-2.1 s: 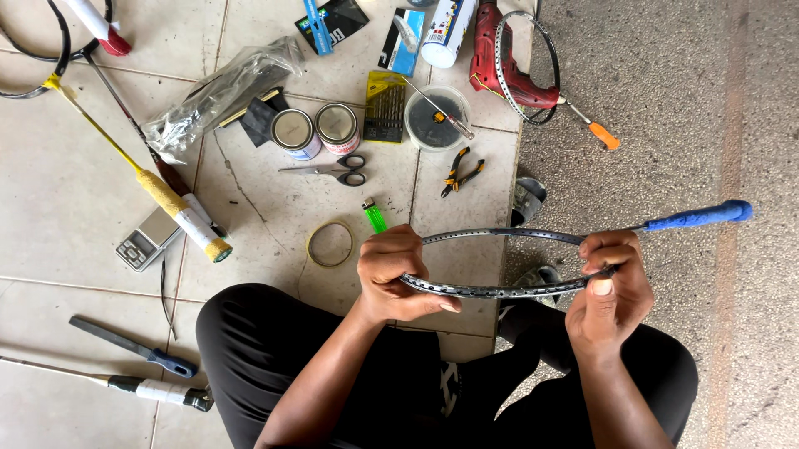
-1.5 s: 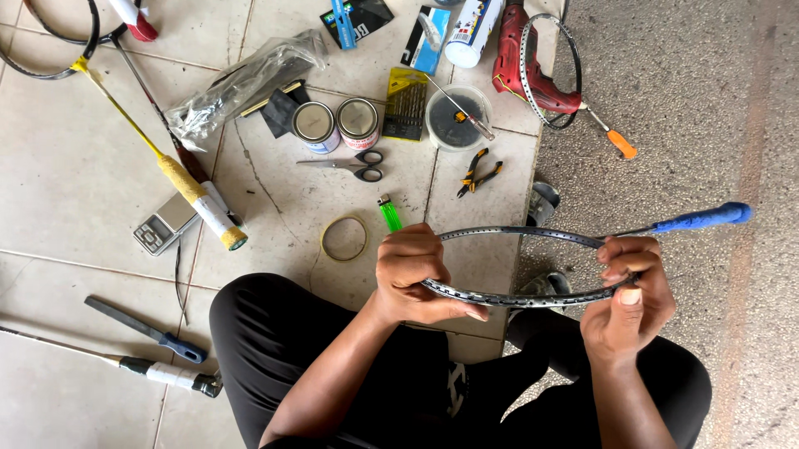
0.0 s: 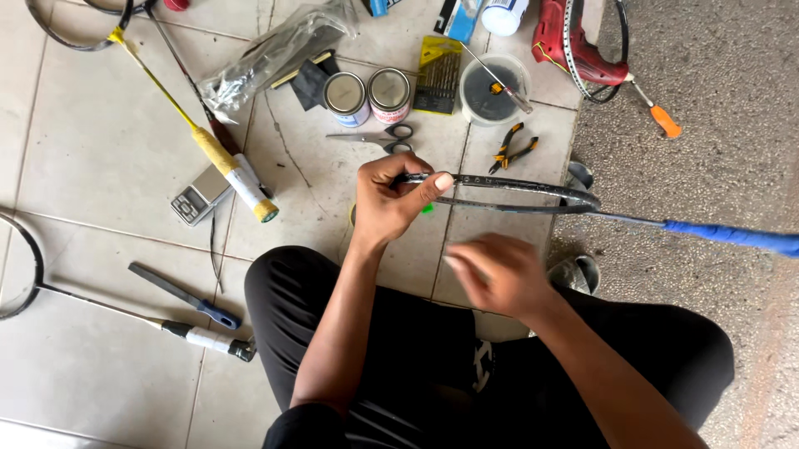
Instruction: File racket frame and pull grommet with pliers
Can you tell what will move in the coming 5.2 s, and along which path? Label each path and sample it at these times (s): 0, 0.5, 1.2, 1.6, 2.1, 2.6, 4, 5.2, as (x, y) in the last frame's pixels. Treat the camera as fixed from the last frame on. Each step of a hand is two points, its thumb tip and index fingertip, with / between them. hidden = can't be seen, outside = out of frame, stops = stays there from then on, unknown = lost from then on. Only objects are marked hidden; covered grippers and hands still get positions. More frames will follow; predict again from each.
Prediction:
unstrung badminton racket with blue grip: (587, 202) (582, 175) outside outside outside outside (733, 383) (743, 387)
green lighter: (427, 208) (420, 194) (682, 327) outside outside outside outside outside
left hand: (450, 178)/(434, 185) (416, 176)/(405, 185) (641, 228)/(612, 252) outside outside outside outside outside
right hand: (451, 253)/(445, 247) (420, 200)/(422, 192) (736, 296)/(706, 327) outside outside outside outside outside

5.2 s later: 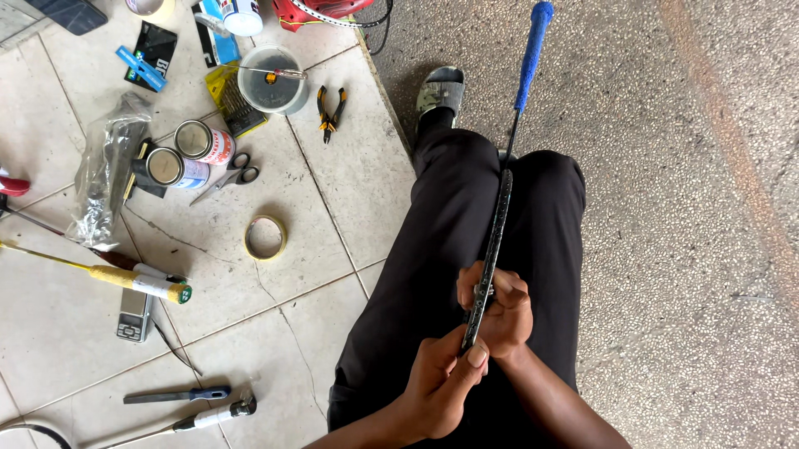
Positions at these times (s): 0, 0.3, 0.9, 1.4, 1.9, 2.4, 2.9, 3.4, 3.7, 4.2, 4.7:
left hand: (479, 349)/(479, 375) (479, 349)/(479, 375) (478, 349)/(478, 374) (477, 351)/(476, 375) (477, 349)/(476, 376) (478, 350)/(477, 373) (478, 350)/(477, 375) (478, 351)/(477, 376) (478, 353)/(476, 377) (455, 339)/(463, 366) (455, 340)/(461, 367)
right hand: (502, 278)/(474, 305) (500, 277)/(471, 302) (495, 276)/(474, 305) (492, 283)/(470, 306) (485, 284)/(474, 312) (489, 280)/(470, 314) (488, 284)/(469, 312) (488, 295)/(464, 310) (485, 291)/(465, 311) (465, 296)/(469, 277) (452, 282)/(465, 282)

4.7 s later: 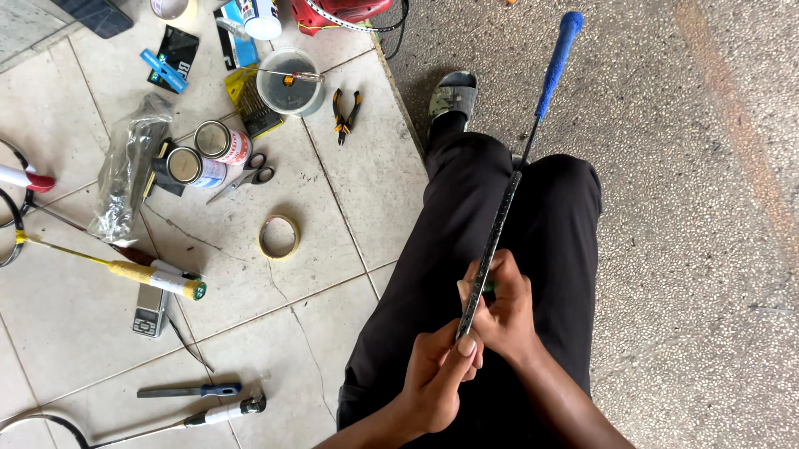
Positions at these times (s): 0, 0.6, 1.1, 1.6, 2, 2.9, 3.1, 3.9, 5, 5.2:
unstrung badminton racket with blue grip: (514, 181) (516, 181) (514, 181) (515, 180) (514, 181) (514, 181) (514, 181) (510, 194) outside outside
green lighter: (487, 289) (487, 287) (488, 288) (488, 288) (487, 287) (487, 288) (486, 290) (475, 287) (442, 174) (411, 168)
left hand: (469, 339)/(474, 367) (472, 341)/(477, 370) (471, 342)/(476, 371) (473, 342)/(478, 370) (472, 341)/(477, 371) (473, 342)/(477, 371) (474, 343)/(478, 371) (476, 340)/(476, 374) (224, 195)/(247, 173) (163, 160)/(179, 173)
right hand: (465, 282)/(479, 282) (458, 287)/(489, 280) (457, 288)/(489, 280) (460, 287)/(490, 279) (459, 286)/(490, 280) (460, 290)/(490, 281) (458, 290)/(491, 281) (451, 296)/(486, 271) (403, 170)/(424, 154) (372, 162)/(382, 148)

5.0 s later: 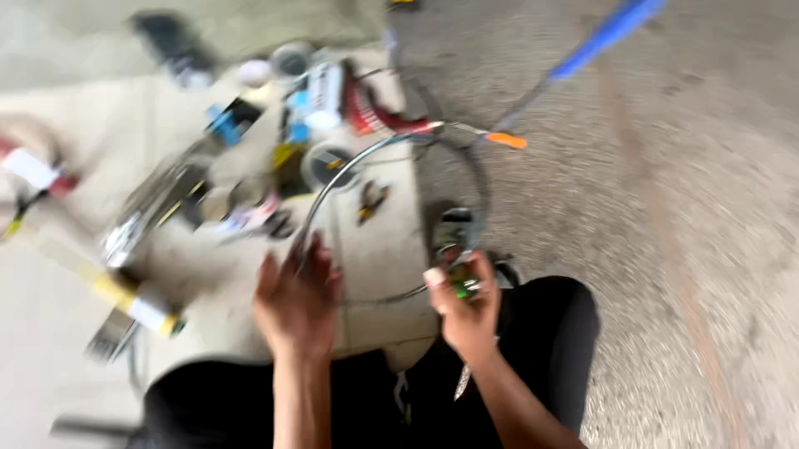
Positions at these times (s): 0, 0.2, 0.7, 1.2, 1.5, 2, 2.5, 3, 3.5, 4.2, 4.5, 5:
unstrung badminton racket with blue grip: (472, 147) (445, 136) (387, 108) (331, 166) (334, 172) (368, 188) (375, 195) (374, 199) (369, 202) (366, 198) (367, 198) (358, 199)
green lighter: (464, 287) (439, 274) (342, 287) (320, 284) (321, 272) (335, 277) (340, 280) stops
left hand: (274, 255)/(298, 241) (242, 218)/(251, 231) (194, 219)/(193, 192) (173, 240)/(160, 207) (157, 250)/(144, 215) (181, 243)/(171, 209) (191, 241)/(185, 205) (196, 240)/(190, 204) (195, 241)/(186, 204) (193, 242)/(186, 205) (193, 242)/(186, 205) (189, 244)/(179, 208)
right hand: (433, 275)/(453, 267) (407, 260)/(418, 251) (334, 293)/(328, 280) (310, 292)/(304, 279) (325, 263)/(311, 284) (342, 261)/(335, 291) (345, 263)/(339, 291) stops

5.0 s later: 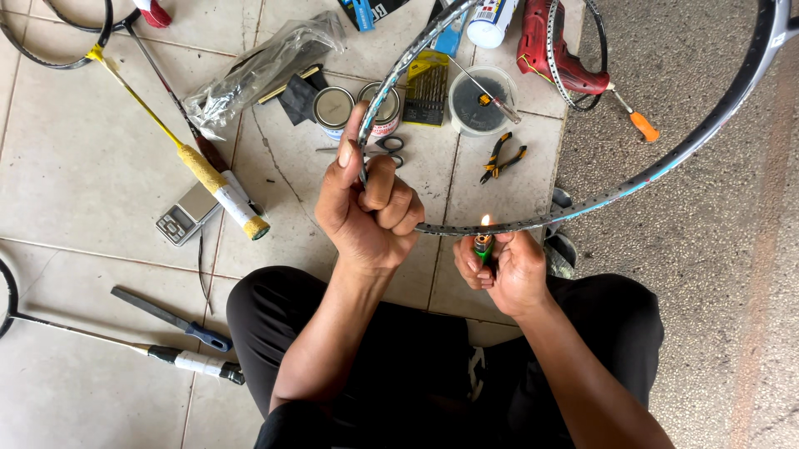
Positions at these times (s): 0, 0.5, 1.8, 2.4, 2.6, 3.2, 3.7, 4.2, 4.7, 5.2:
unstrung badminton racket with blue grip: (637, 182) (636, 184) (637, 182) (637, 186) (636, 184) (637, 179) (607, 159) (608, 173) (611, 166) (615, 170)
green lighter: (483, 248) (482, 250) (478, 252) (477, 252) (477, 252) (476, 245) (464, 244) (483, 254) (491, 248) (486, 248)
left hand: (353, 157)/(355, 102) (356, 158)/(361, 102) (359, 158)/(365, 103) (360, 158)/(365, 104) (361, 159)/(365, 104) (353, 159)/(355, 103) (318, 152)/(315, 95) (335, 149)/(342, 104) (333, 151)/(339, 101) (339, 151)/(345, 104)
right hand: (496, 232)/(474, 264) (499, 235)/(475, 266) (494, 236)/(471, 268) (492, 235)/(469, 269) (492, 236)/(469, 269) (498, 232)/(456, 246) (471, 243)/(465, 240) (456, 244)/(477, 243) (468, 241)/(481, 245) (462, 240)/(478, 222)

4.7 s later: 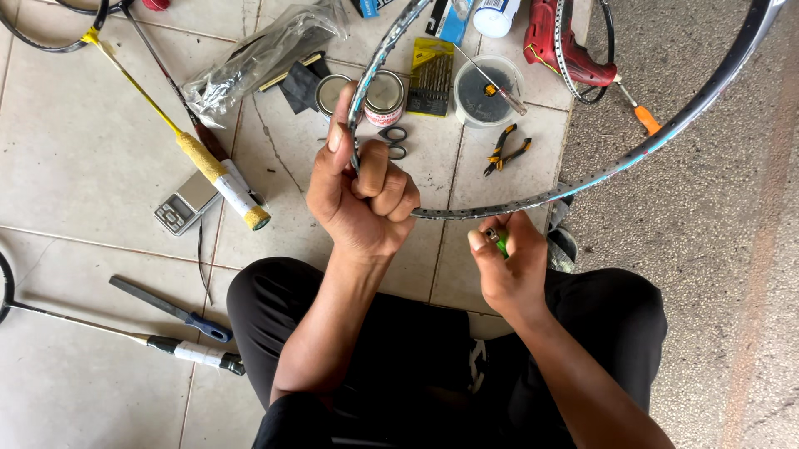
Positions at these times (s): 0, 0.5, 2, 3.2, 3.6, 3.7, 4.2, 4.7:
left hand: (342, 140)/(349, 88) (348, 140)/(355, 91) (353, 140)/(360, 91) stops
right hand: (474, 235)/(488, 239) (468, 234)/(485, 216) (467, 236)/(485, 222) (465, 233)/(485, 219) (465, 232)/(485, 221) (464, 231)/(484, 218) stops

